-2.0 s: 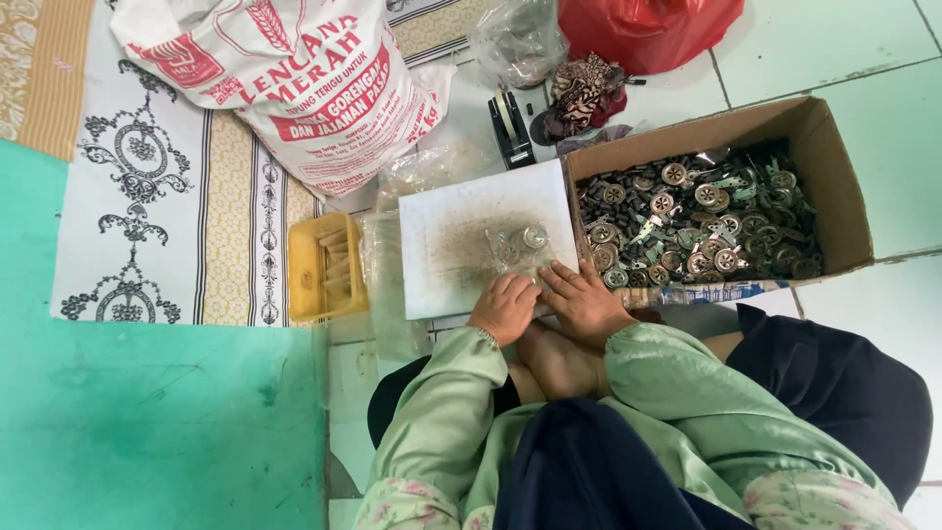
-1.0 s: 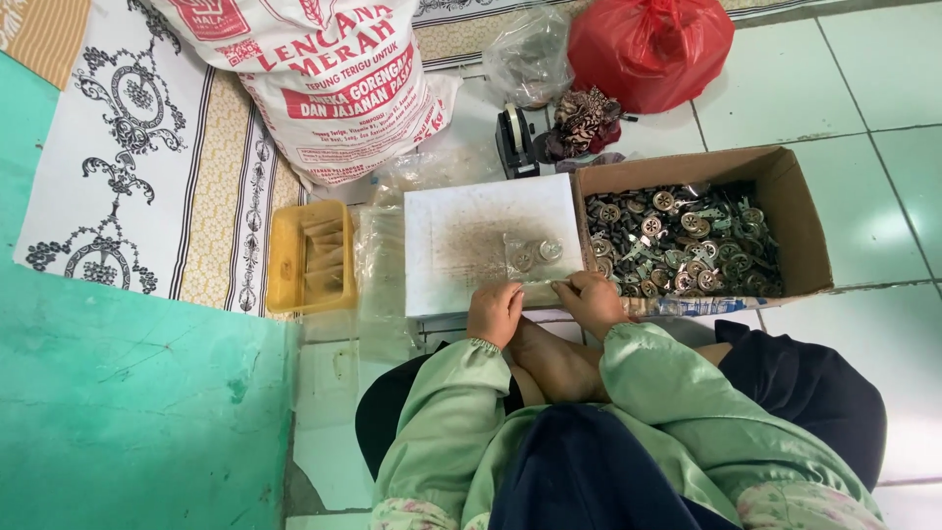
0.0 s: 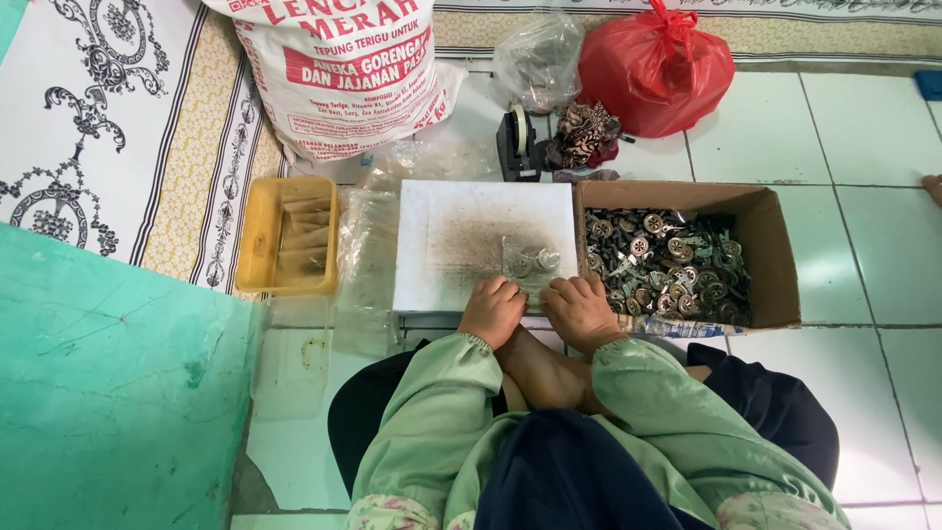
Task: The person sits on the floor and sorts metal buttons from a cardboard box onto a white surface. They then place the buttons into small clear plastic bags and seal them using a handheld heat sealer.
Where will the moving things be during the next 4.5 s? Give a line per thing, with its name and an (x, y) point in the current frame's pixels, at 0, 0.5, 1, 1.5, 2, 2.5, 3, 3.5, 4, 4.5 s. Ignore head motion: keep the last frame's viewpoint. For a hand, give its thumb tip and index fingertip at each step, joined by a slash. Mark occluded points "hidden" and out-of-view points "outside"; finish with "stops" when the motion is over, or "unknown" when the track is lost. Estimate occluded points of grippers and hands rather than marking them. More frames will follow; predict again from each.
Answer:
left hand: (522, 307)/(519, 303) (524, 312)/(520, 300) (524, 290)/(528, 270) (537, 310)/(535, 277) (523, 317)/(535, 277) (517, 322)/(535, 281) (528, 307)/(528, 296) (528, 281)/(526, 285) (527, 278)/(528, 280) (527, 290)/(529, 293)
right hand: (544, 302)/(544, 295) (551, 299)/(546, 288) (550, 278)/(555, 263) (546, 283)/(547, 267) (527, 324)/(537, 270) (526, 333)/(538, 273) (546, 283)/(548, 252) (538, 162)/(541, 165) (532, 159)/(533, 167) (532, 174)/(534, 171)

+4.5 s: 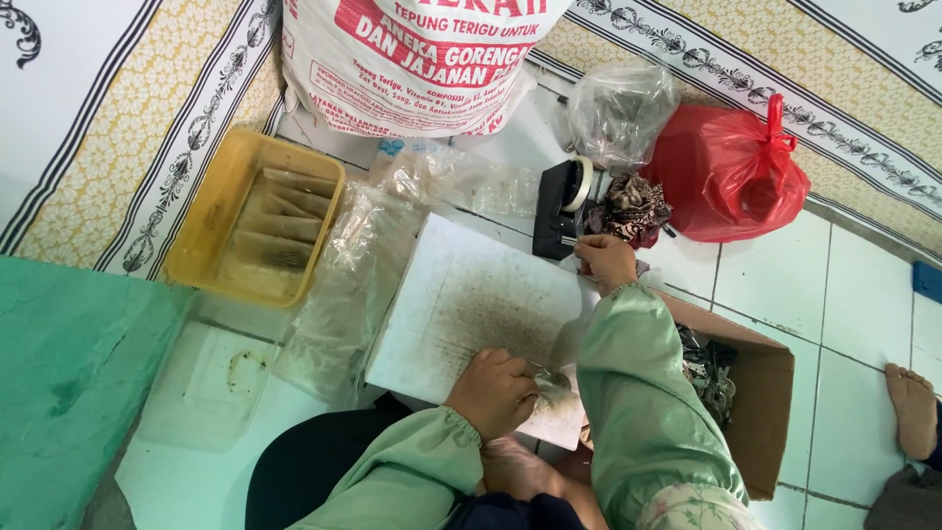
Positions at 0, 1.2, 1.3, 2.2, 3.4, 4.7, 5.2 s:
strip of clear tape: (570, 241) (607, 275) (604, 320) (551, 371) (547, 383) hidden hidden
left hand: (535, 394)/(535, 395) (534, 392)/(524, 395) (535, 397)/(526, 395) (520, 392)/(524, 385) (522, 396)/(533, 384) (539, 391)/(534, 375) (536, 395)/(531, 369)
right hand: (576, 247)/(578, 243) (603, 287)/(620, 283) (609, 324)/(622, 318) (558, 379)/(568, 374) (549, 392)/(563, 386) (520, 430)/(549, 381) (522, 421)/(558, 368)

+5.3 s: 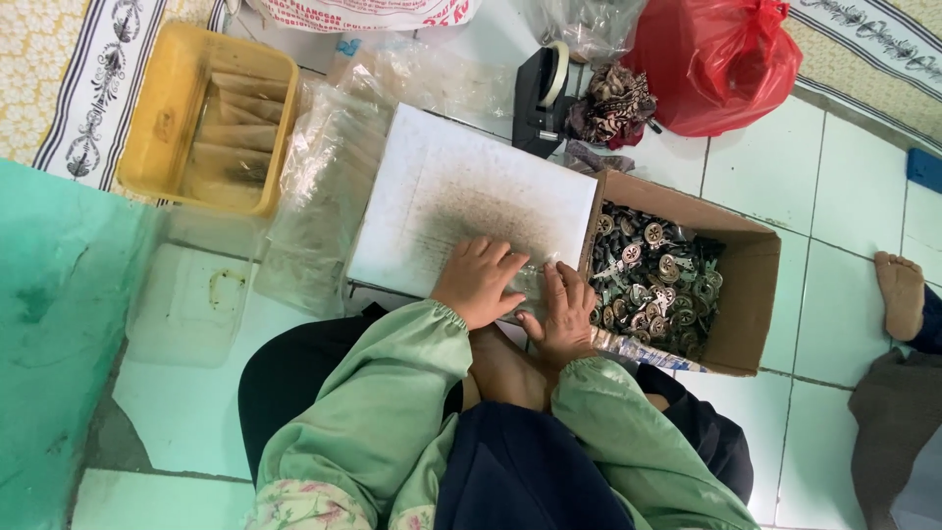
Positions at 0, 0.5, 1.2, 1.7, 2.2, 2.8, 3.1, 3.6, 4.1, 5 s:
small clear plastic bag of metal buttons: (530, 284) (527, 295) (532, 386) (521, 398) (524, 361) (503, 313) (461, 219) (212, 141) (219, 164) (231, 169)
left hand: (520, 295)/(518, 265) (507, 298)/(504, 291) (521, 357)/(521, 348) (509, 345)/(505, 359) (524, 362)/(519, 352) (502, 316)/(499, 308) (473, 254)/(444, 221) (268, 176)/(227, 188) (257, 172)/(224, 175) (492, 330)/(471, 333)
right hand: (514, 317)/(547, 265) (526, 310)/(538, 283) (538, 362)/(532, 356) (538, 358)/(530, 367) (559, 345)/(550, 346) (531, 322)/(540, 293) (500, 235)/(513, 210) (277, 148)/(273, 115) (273, 155)/(257, 139) (516, 357)/(515, 341)

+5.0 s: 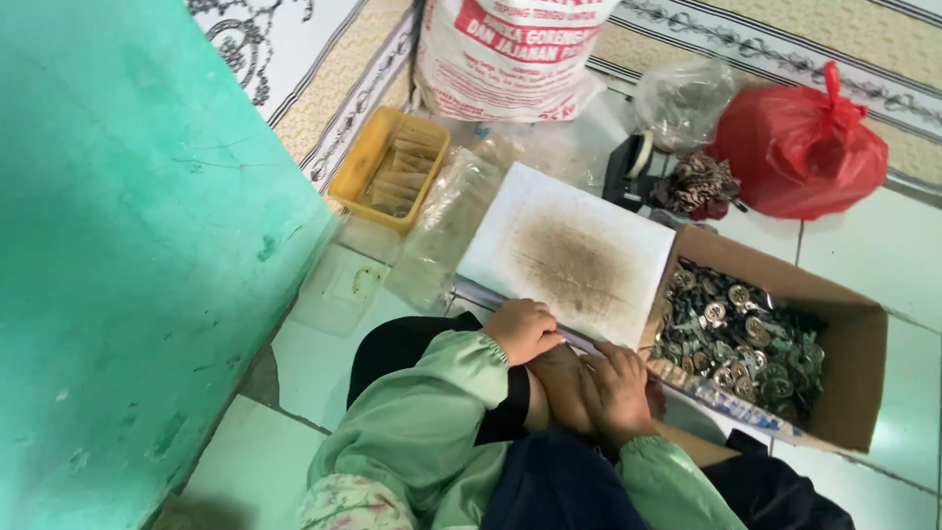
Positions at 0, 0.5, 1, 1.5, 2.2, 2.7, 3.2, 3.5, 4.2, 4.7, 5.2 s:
left hand: (563, 336)/(544, 339) (587, 401)/(592, 391) (573, 384)/(575, 373) (523, 364)/(521, 357) (541, 382)/(527, 385) (603, 418)/(598, 404) (688, 438)/(702, 397) (684, 437)/(698, 403) (688, 433)/(702, 398) (681, 435)/(694, 400) (701, 367)/(700, 356)
right hand: (583, 373)/(584, 357) (668, 411)/(671, 393) (671, 395)/(678, 380) (659, 393)/(665, 376) (655, 381)/(662, 361) (660, 414)/(672, 402) (691, 409)/(685, 410) (757, 375)/(752, 364) (754, 362)/(743, 347) (705, 367)/(704, 354) (744, 349)/(742, 334)

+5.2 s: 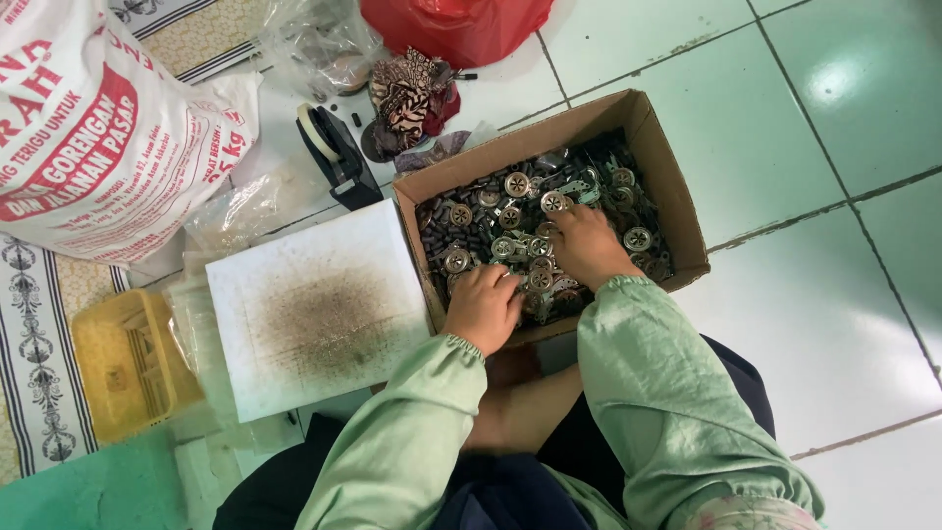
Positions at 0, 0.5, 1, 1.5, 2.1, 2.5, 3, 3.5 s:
left hand: (520, 300)/(517, 284) (510, 291)/(503, 274) (473, 319)/(462, 303) (466, 315)/(455, 306) stops
right hand: (553, 239)/(549, 218) (515, 270)/(516, 241) (561, 231)/(546, 219) (571, 217)/(579, 212) (518, 261)/(518, 260) (522, 247)/(526, 245) (528, 240)/(531, 238) (496, 279)/(500, 283)

